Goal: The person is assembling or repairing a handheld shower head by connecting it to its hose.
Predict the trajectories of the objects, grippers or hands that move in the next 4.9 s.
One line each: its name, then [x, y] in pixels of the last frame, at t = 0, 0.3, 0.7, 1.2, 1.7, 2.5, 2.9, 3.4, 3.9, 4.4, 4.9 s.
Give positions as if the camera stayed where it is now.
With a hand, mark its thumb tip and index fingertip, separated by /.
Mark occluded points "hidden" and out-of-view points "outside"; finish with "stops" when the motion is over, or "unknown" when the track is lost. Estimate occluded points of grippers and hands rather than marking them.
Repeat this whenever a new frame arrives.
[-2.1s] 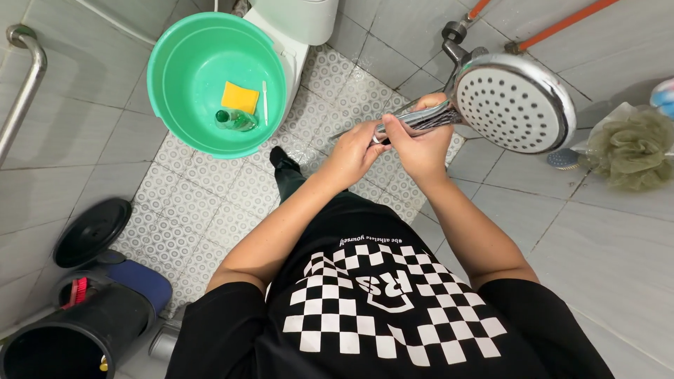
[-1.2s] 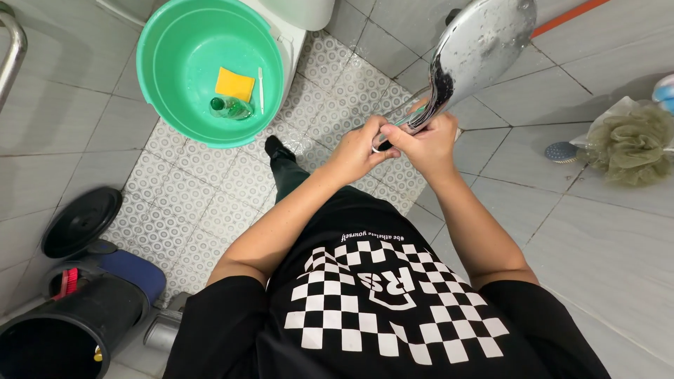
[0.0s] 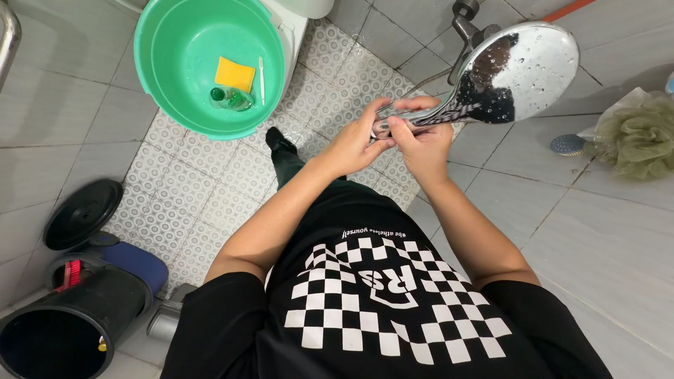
chrome handheld shower head: [474, 97] [483, 96] [477, 103] [462, 124] [478, 116] [476, 117] [464, 112] [475, 109] [465, 106] [473, 108] [483, 98]
flexible metal shower hose: [411, 89] [406, 92] [405, 95] [401, 96] [395, 104] [383, 104] stops
left hand: [394, 144]/[385, 98] [380, 140]/[384, 100] [389, 143]/[383, 111] [386, 149]/[385, 116] [379, 149]/[377, 134] [384, 148]/[373, 135] [383, 148]/[370, 135] [385, 149]/[380, 128] [381, 149]/[381, 124] [389, 154]/[390, 127] [394, 158]/[385, 129]
right hand: [394, 120]/[409, 106] [399, 114]/[415, 105] [389, 125]/[408, 105] [388, 144]/[400, 116] [400, 128]/[420, 107] [401, 124]/[419, 113] [396, 116]/[407, 113] [408, 112]/[417, 107] [398, 131]/[408, 113] [400, 136]/[416, 126] [420, 120]/[420, 126]

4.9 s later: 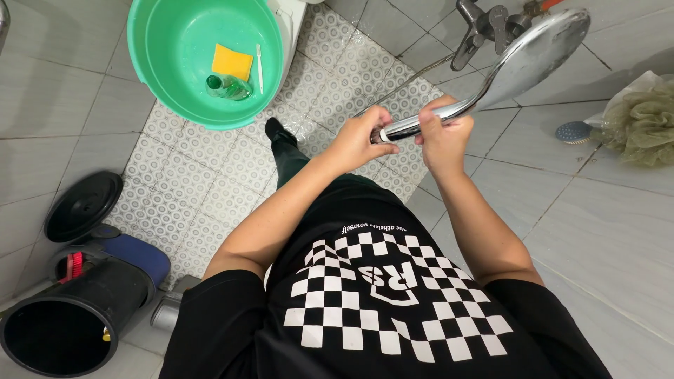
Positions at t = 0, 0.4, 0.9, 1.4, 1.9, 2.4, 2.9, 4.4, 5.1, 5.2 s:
chrome handheld shower head: [492, 87] [507, 91] [537, 111] [542, 139] [537, 142] [533, 135] [516, 134] [503, 150] [508, 162] [512, 162]
left hand: [398, 151]/[388, 121] [384, 147]/[383, 135] [376, 144]/[386, 134] [378, 160]/[383, 144] [381, 161]/[387, 145] [387, 160]/[391, 138] [395, 158]/[396, 132] [398, 148]/[403, 130] [397, 154]/[401, 131] [397, 155]/[400, 132]
right hand: [424, 112]/[425, 118] [444, 99]/[443, 106] [449, 128]/[460, 110] [451, 153]/[462, 132] [449, 159]/[458, 137] [457, 149]/[459, 129] [469, 135]/[462, 136] [462, 132]/[455, 131] [439, 161]/[447, 138] [448, 159]/[444, 142]

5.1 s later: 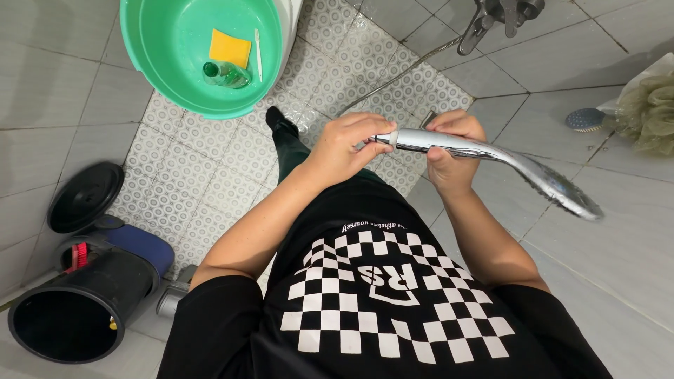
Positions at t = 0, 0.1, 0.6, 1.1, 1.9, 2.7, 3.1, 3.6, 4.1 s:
chrome handheld shower head: [505, 158] [509, 158] [491, 164] [501, 157] [495, 136] [492, 131] [491, 158] [476, 138] [476, 119]
left hand: [390, 151]/[393, 127] [390, 152]/[392, 128] [379, 149]/[382, 125] [377, 148]/[378, 125] [372, 140]/[373, 125] [378, 147]/[379, 129] [380, 153]/[384, 140] [369, 147]/[377, 138] [373, 144]/[379, 139]
right hand: [433, 158]/[442, 132] [441, 155]/[439, 137] [444, 150]/[413, 131] [431, 129]/[433, 100] [403, 149]/[412, 121] [405, 145]/[413, 118] [402, 152]/[417, 136] [398, 144]/[401, 104] [395, 130]/[409, 105]

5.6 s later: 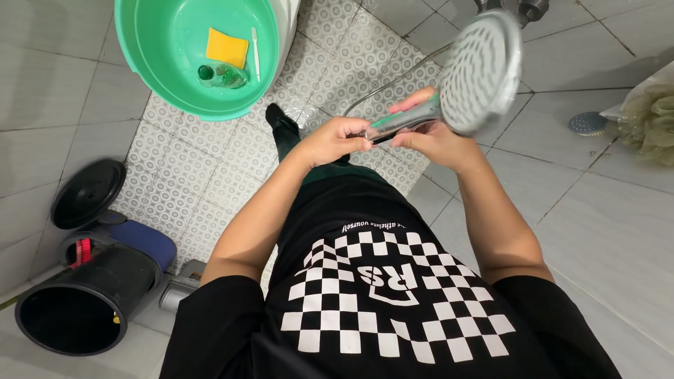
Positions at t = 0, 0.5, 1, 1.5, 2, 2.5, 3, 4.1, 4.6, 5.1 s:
chrome handheld shower head: [453, 99] [468, 84] [457, 94] [464, 86] [459, 74] [313, 73] [300, 83] [275, 77] [287, 72] [285, 81]
flexible metal shower hose: [379, 89] [377, 97] [378, 92] [380, 90] [383, 92] [416, 62] [409, 89] [389, 82] [396, 88] [387, 83]
left hand: [370, 146]/[377, 142] [378, 150]/[381, 149] [378, 149]/[381, 150] [374, 146]/[375, 153] [387, 149]/[381, 153] [376, 104]/[371, 95] [350, 110]/[341, 125] [277, 60]/[297, 45] [287, 59]/[310, 51] [295, 58]/[306, 58]
right hand: [393, 143]/[403, 108] [408, 128]/[408, 92] [403, 124]/[409, 84] [418, 135]/[415, 101] [417, 88]/[415, 98] [386, 116]/[390, 76] [352, 156]/[359, 151] [361, 161]/[352, 153] [355, 165]/[350, 174] [362, 139]/[369, 129]

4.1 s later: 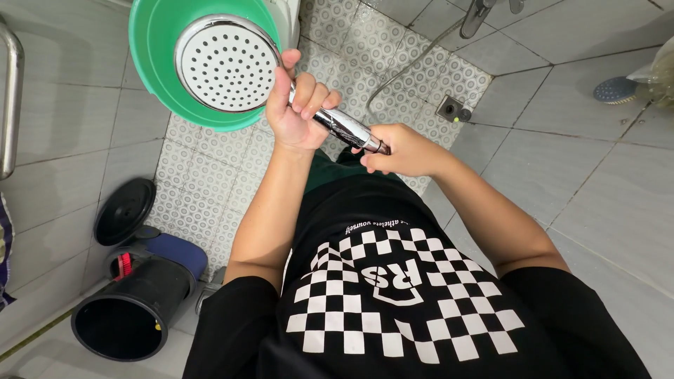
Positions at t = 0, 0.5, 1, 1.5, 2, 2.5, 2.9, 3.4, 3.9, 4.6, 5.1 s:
chrome handheld shower head: [274, 86] [284, 81] [286, 90] [262, 89] [255, 97] [253, 98] [255, 99] [241, 105] [223, 128] [223, 129] [248, 105]
flexible metal shower hose: [388, 82] [396, 87] [387, 84] [381, 83] [383, 88] [374, 84] [382, 92] [394, 76] [384, 87] [399, 90] [400, 72]
left hand: [275, 71]/[292, 55] [284, 68]/[304, 59] [292, 67]/[304, 67] [267, 66]/[284, 66] [257, 75]/[276, 75] [252, 75]/[271, 75] [255, 74]/[273, 74] [245, 80]/[264, 80] [236, 102]/[258, 98] [232, 102]/[254, 101] [282, 86]/[297, 92]
right hand: [365, 162]/[357, 154] [360, 167]/[357, 176] [367, 140]/[373, 131] [354, 146]/[371, 129] [364, 143]/[377, 125] [371, 137]/[377, 111] [366, 139]/[382, 120] [363, 141]/[382, 121] [363, 148]/[373, 126] [362, 148]/[372, 126] [357, 138]/[367, 121]

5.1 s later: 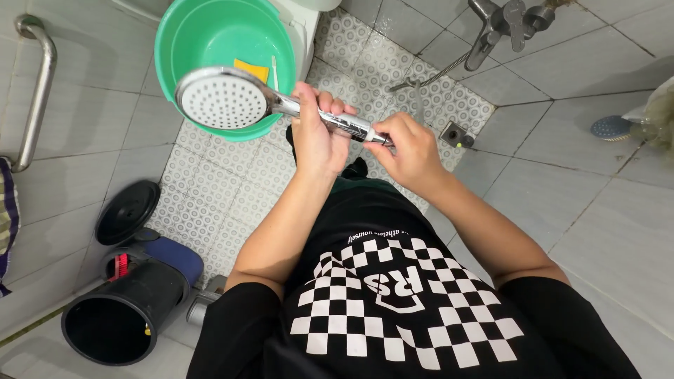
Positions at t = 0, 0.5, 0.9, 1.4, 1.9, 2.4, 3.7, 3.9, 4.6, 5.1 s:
chrome handheld shower head: [269, 102] [269, 98] [268, 93] [286, 73] [281, 85] [285, 86] [298, 95] [300, 93] [308, 99] [296, 101]
flexible metal shower hose: [411, 84] [419, 90] [416, 86] [417, 89] [421, 87] [421, 87] [412, 97] [417, 99] [406, 98] [410, 104]
left hand: [302, 87]/[315, 95] [294, 80]/[312, 95] [305, 86]/[310, 92] [327, 109]/[305, 73] [326, 107]/[326, 88] [297, 95]/[301, 71] [318, 93]/[310, 91] [316, 106]/[315, 97] [325, 120]/[328, 109] [324, 121]/[316, 98]
right hand: [366, 143]/[377, 127] [371, 140]/[380, 126] [377, 140]/[369, 131] [385, 133]/[404, 117] [381, 143]/[400, 125] [394, 156]/[388, 135] [378, 170]/[383, 149] [389, 160]/[396, 146] [384, 166]/[392, 148] [396, 159]/[401, 146]

